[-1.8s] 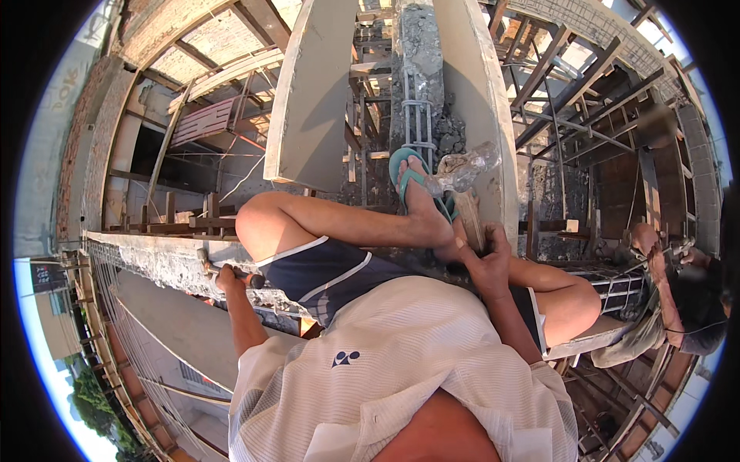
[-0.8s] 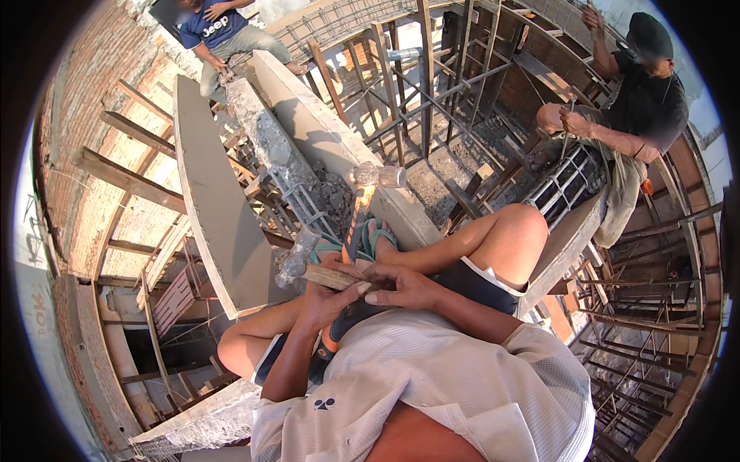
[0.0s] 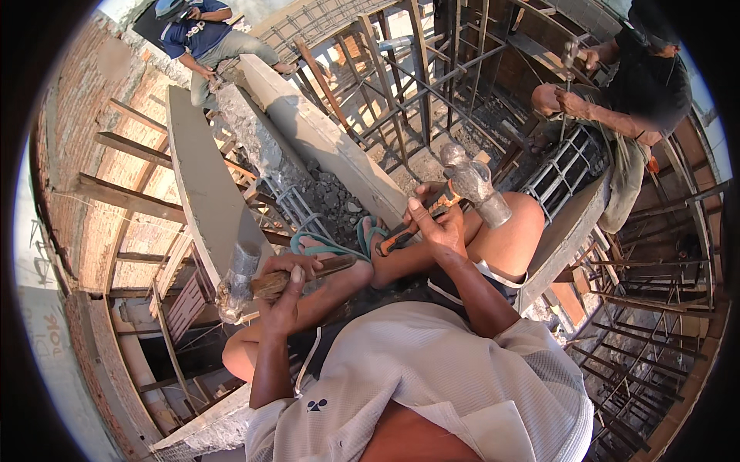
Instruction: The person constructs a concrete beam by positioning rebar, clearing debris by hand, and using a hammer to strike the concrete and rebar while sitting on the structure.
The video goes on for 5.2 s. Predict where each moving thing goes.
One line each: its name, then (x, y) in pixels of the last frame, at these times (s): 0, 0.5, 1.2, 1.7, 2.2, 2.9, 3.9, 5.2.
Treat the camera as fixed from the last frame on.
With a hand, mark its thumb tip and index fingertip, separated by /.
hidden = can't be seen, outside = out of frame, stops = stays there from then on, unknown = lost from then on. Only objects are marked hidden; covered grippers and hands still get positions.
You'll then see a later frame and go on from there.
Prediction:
wooden-handled ball-peen hammer: (277, 281) (268, 225) (269, 229) (266, 224) (269, 228) (321, 257) (320, 296) (398, 230)
black and orange handled hammer: (434, 211) (377, 258) (497, 295) (340, 281) (329, 263) (343, 242) (252, 267) (276, 418)
left hand: (300, 271)/(298, 271) (271, 223)/(263, 227) (280, 225)/(272, 228) (273, 224)/(267, 222) (275, 221)/(268, 222) (334, 250)/(335, 244) (271, 256)/(273, 253) (266, 413)/(260, 415)
right hand: (410, 207)/(414, 196) (386, 261)/(389, 252) (608, 247)/(557, 237) (403, 246)/(403, 207) (359, 262)/(353, 249) (338, 307)/(340, 256) (344, 316)/(331, 295) (398, 245)/(403, 244)

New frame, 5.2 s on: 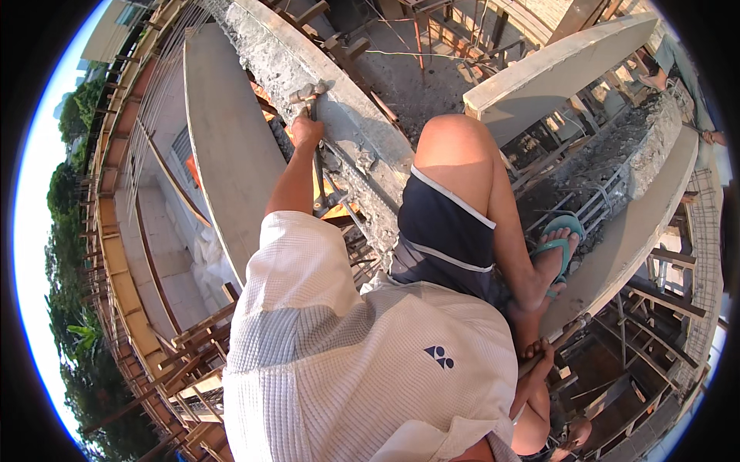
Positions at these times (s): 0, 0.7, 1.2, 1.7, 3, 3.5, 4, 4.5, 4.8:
wooden-handled ball-peen hammer: (557, 343) (578, 329) (591, 371) (570, 355) (563, 381) (562, 378) stops
black and orange handled hammer: (313, 144) (299, 126) (314, 135) (314, 135) hidden hidden hidden hidden hidden
steel rebar chisel: (351, 215) (351, 215) (351, 215) (343, 198) (646, 318) (633, 328) (649, 322) (640, 335) (627, 327)
left hand: (314, 121)/(307, 110) (303, 145)/(292, 132) (369, 199)/(372, 183) (344, 204)/(345, 191) (626, 271)/(624, 264) (618, 283)/(619, 277) (625, 277)/(626, 269) (626, 289)/(628, 284) (610, 274)/(611, 268)
right hand: (545, 339)/(543, 342) (553, 336)/(563, 328) (564, 356)/(578, 351) (546, 350)/(551, 348) (547, 377)/(560, 365) (547, 372)/(556, 363) stops

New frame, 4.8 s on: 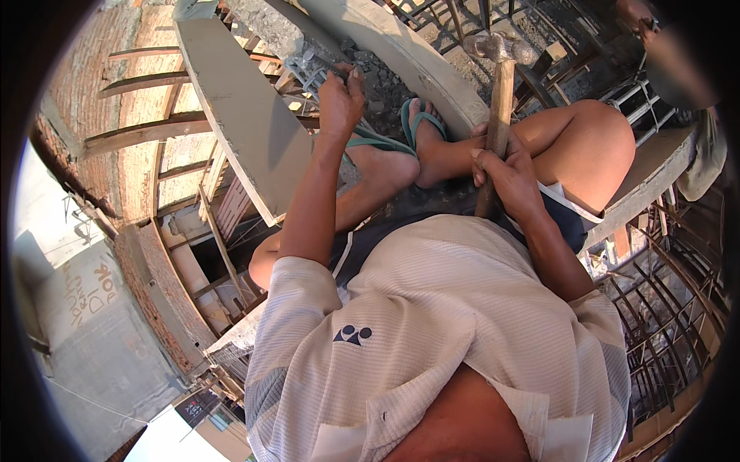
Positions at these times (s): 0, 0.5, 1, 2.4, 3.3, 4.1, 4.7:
wooden-handled ball-peen hammer: (499, 121) (499, 121) (496, 123) (509, 124) (473, 87) (445, 107) (460, 80)
steel rebar chisel: (341, 73) (352, 70) (347, 79) (342, 82) (384, 72) (367, 82) (356, 90)
left hand: (356, 73)/(352, 71) (371, 75)/(368, 73) (358, 78)/(358, 77) (357, 87)/(353, 84) (395, 85)/(388, 80) (381, 95)/(379, 89) (371, 96)/(368, 91)
right hand: (477, 150)/(474, 131) (475, 151)/(475, 134) (473, 151)/(472, 134) (482, 151)/(480, 134) (467, 118)/(462, 105) (438, 136)/(435, 131) (440, 105)/(437, 94)

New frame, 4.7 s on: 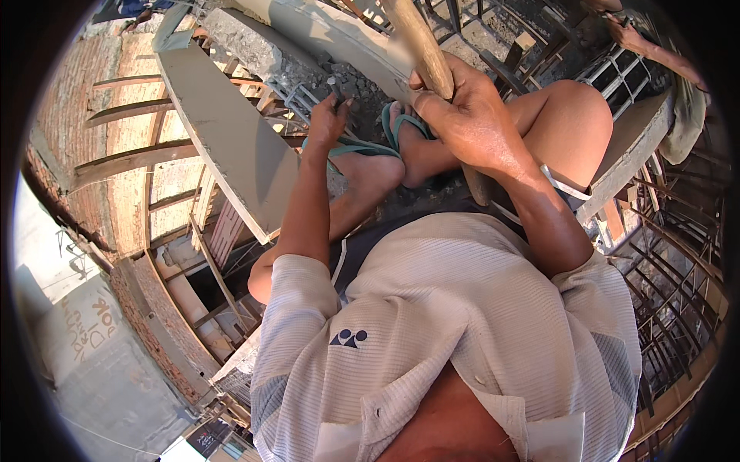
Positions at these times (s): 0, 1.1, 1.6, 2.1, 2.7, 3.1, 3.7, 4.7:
wooden-handled ball-peen hammer: (434, 69) (410, 102) (416, 101) (430, 98) (496, 54) (467, 86) (472, 89) (462, 98)
steel rebar chisel: (336, 98) (322, 95) (349, 71) (321, 86) (380, 61) (399, 57) (412, 59) (410, 64)
left hand: (351, 104)/(348, 100) (334, 91)/(330, 92) (356, 80)/(348, 76) (340, 90)/(335, 89) (389, 65)/(386, 62) (409, 66)/(401, 62) (418, 68)/(411, 64) (411, 80)/(404, 74)
right hand: (417, 95)/(413, 85) (405, 126)/(412, 115) (416, 119)/(416, 112) (426, 114)/(423, 105) (480, 83)/(473, 69) (451, 88)/(453, 86) (453, 94)/(455, 94) (444, 109)/(444, 108)

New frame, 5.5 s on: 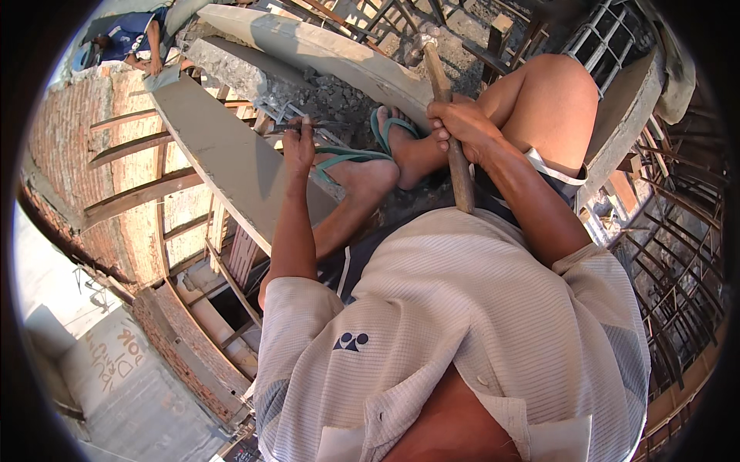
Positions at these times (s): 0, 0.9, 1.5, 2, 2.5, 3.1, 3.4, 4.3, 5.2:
wooden-handled ball-peen hammer: (444, 110) (446, 98) (420, 46) (404, 92) (429, 88) (436, 88) (432, 89) (441, 92) (407, 132)
steel rebar chisel: (303, 126) (336, 86) (320, 123) (332, 111) (314, 108) (308, 123) (308, 130) (349, 121) (246, 166)
left hand: (308, 118)/(311, 121) (350, 87)/(341, 91) (339, 117)/(333, 121) (347, 113)/(341, 117) (333, 99)/(328, 108) (326, 112)/(321, 117) (324, 119)/(320, 123) (359, 113)/(349, 113) (242, 161)/(234, 161)
right hand: (428, 112)/(430, 114) (428, 107)/(432, 103) (400, 94)/(388, 75) (410, 127)/(405, 119) (426, 112)/(424, 104) (428, 108)/(427, 99) (427, 109)/(425, 99) (437, 112)/(439, 106) (384, 129)/(383, 119)

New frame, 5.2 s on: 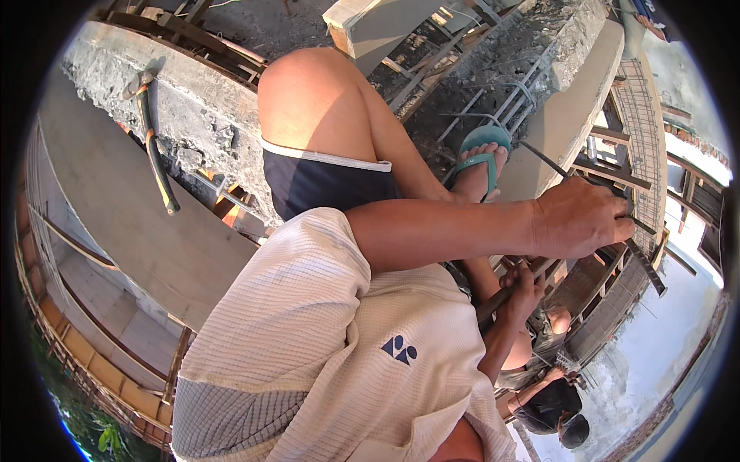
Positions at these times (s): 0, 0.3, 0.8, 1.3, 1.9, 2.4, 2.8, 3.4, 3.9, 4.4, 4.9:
wooden-handled ball-peen hammer: (520, 283) (539, 250) (536, 261) (543, 281) (535, 228) (600, 208) (599, 228) (540, 263) (544, 266) (549, 231) (527, 227)
steel rebar chisel: (590, 191) (546, 148) (533, 104) (545, 44) (536, 84) (527, 100) (509, 104) (630, 125) (528, 148) (507, 124) (504, 131)
left hand: (605, 236)/(610, 227) (561, 183)/(567, 175) (547, 113)/(546, 101) (556, 57)/(542, 49) (547, 102)/(535, 85) (536, 115)/(528, 104) (516, 115)/(515, 111) (632, 139)/(629, 129) (525, 163)/(527, 159) (509, 139)/(510, 134) (508, 152)/(507, 146)
right hand: (525, 263)/(529, 258) (521, 249)/(526, 241) (510, 267)/(517, 258) (512, 288)/(517, 277) (504, 254)/(512, 242) (570, 226)/(577, 212) (571, 239)/(571, 223) (522, 273)/(523, 263) (531, 278)/(532, 268) (541, 242)/(532, 243) (515, 239)/(514, 239)

